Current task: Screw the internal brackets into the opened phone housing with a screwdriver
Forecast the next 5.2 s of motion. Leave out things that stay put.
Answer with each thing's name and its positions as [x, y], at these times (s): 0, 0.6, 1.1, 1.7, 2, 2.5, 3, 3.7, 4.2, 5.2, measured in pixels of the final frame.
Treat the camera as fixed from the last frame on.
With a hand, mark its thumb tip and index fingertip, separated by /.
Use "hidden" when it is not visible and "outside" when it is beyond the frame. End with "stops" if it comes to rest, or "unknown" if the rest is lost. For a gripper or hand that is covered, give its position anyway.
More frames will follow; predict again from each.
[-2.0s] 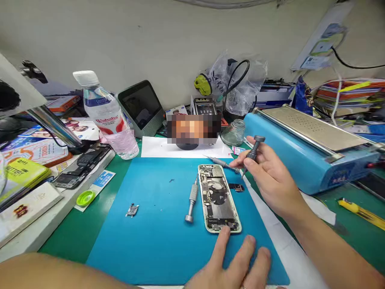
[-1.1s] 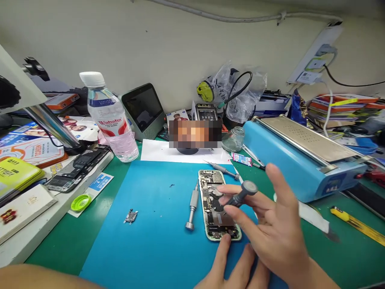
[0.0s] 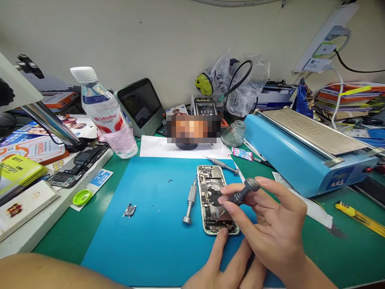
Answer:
dark gray precision screwdriver: [239, 197] [239, 197] [235, 204] [231, 208] [229, 208] [228, 208] [231, 211] stops
left hand: outside/[286, 281] outside/[285, 288] outside/[284, 287] outside/[282, 286] outside/[281, 286] outside/[280, 286] outside outside/[284, 287] outside/[282, 286] outside/[284, 288]
right hand: [230, 203]/[252, 182] [228, 202]/[250, 181] [225, 210]/[243, 190] [224, 216]/[238, 196] [223, 214]/[232, 195] [223, 213]/[231, 193] [226, 215]/[227, 204] [227, 221]/[234, 201] [228, 215]/[235, 193] [229, 212]/[232, 199]

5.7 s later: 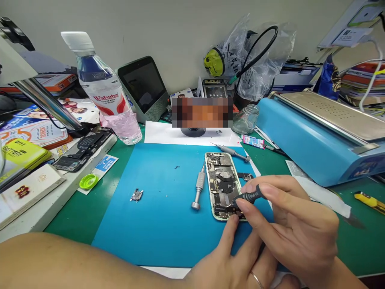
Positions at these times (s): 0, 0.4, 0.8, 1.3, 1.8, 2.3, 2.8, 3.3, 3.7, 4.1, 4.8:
dark gray precision screwdriver: [250, 197] [244, 200] [246, 198] [246, 199] [245, 199] [244, 198] [244, 197] [245, 197] [245, 195] [250, 195] [279, 173]
left hand: [274, 277]/[297, 273] [280, 287]/[294, 272] [284, 281]/[298, 275] [278, 283]/[294, 276] outside/[292, 273] [281, 284]/[298, 273] [279, 287]/[294, 274] [278, 285]/[294, 269] [280, 286]/[291, 268] [278, 284]/[289, 267] outside/[294, 274]
right hand: [242, 201]/[261, 185] [246, 201]/[255, 183] [244, 202]/[260, 182] [244, 203]/[259, 183] [238, 206]/[254, 187] [245, 205]/[255, 182] [241, 207]/[257, 189] [246, 204]/[256, 181] [239, 200]/[251, 177] [241, 200]/[259, 176] [264, 177]/[295, 156]

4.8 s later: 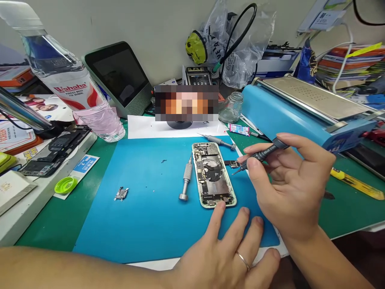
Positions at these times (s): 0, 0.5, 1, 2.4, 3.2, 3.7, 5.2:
dark gray precision screwdriver: [260, 156] [265, 151] [239, 175] [233, 178] [232, 176] [233, 180] [208, 180]
left hand: [267, 268]/[276, 246] [268, 270]/[279, 248] [266, 265]/[274, 245] [266, 264]/[272, 244] [269, 258]/[275, 245] [266, 264]/[277, 241] [257, 265]/[272, 244]
right hand: [246, 161]/[273, 137] [249, 155]/[278, 133] [231, 184]/[253, 156] [226, 186]/[243, 160] [224, 186]/[242, 162] [224, 186]/[235, 167] [213, 190]/[208, 164]

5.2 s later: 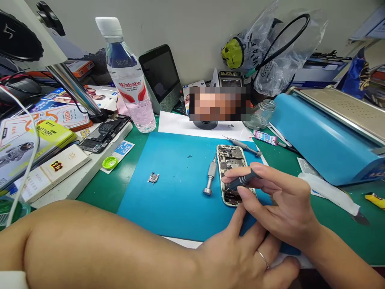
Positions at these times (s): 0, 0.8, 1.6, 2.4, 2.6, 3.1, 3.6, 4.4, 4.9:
dark gray precision screwdriver: [241, 181] [246, 187] [244, 180] [249, 181] [247, 183] [243, 181] [245, 184] [244, 182] [246, 181]
left hand: [276, 270]/[294, 256] [268, 269]/[294, 256] [266, 268]/[292, 256] [281, 271]/[293, 257] [278, 271]/[292, 255] [276, 271]/[293, 256] [274, 270]/[292, 258] [289, 269]/[299, 257] [288, 268]/[299, 257]
right hand: [240, 192]/[249, 165] [239, 198]/[237, 183] [233, 183]/[243, 167] [243, 188]/[258, 167] [239, 189]/[257, 167] [240, 188]/[255, 166] [237, 188]/[251, 166] [242, 188]/[252, 172] [246, 188]/[258, 166]

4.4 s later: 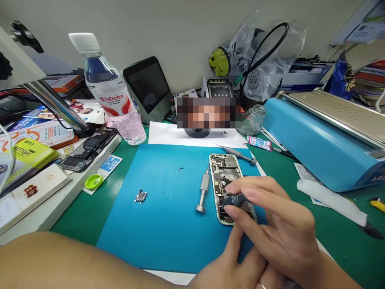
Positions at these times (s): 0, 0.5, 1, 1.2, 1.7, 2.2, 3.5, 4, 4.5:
dark gray precision screwdriver: [235, 201] [237, 200] [241, 196] [245, 199] [249, 202] [251, 203] outside [304, 248] [325, 213]
right hand: [235, 205]/[239, 192] [239, 205]/[245, 185] [232, 202]/[236, 184] [236, 201]/[248, 179] [240, 203]/[252, 182] [242, 204]/[254, 184] outside/[210, 286] unknown

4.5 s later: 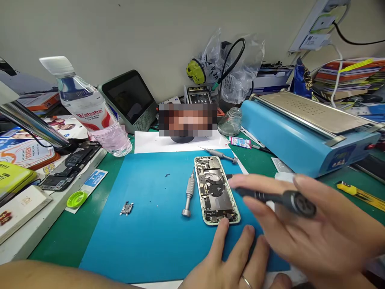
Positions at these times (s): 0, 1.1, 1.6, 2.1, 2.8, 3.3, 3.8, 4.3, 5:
dark gray precision screwdriver: [274, 197] [246, 171] [249, 181] [247, 183] [250, 175] [251, 174] stops
left hand: outside/[285, 275] outside/[292, 273] outside/[294, 276] [282, 284]/[304, 270] [278, 288]/[293, 268] [274, 280]/[296, 267] [274, 282]/[293, 266] [275, 284]/[292, 266] outside/[293, 268]
right hand: [240, 202]/[257, 185] [231, 176]/[249, 147] [237, 185]/[255, 163] [238, 190]/[254, 165] [238, 180]/[249, 153] [239, 180]/[252, 153] [241, 180]/[256, 153] stops

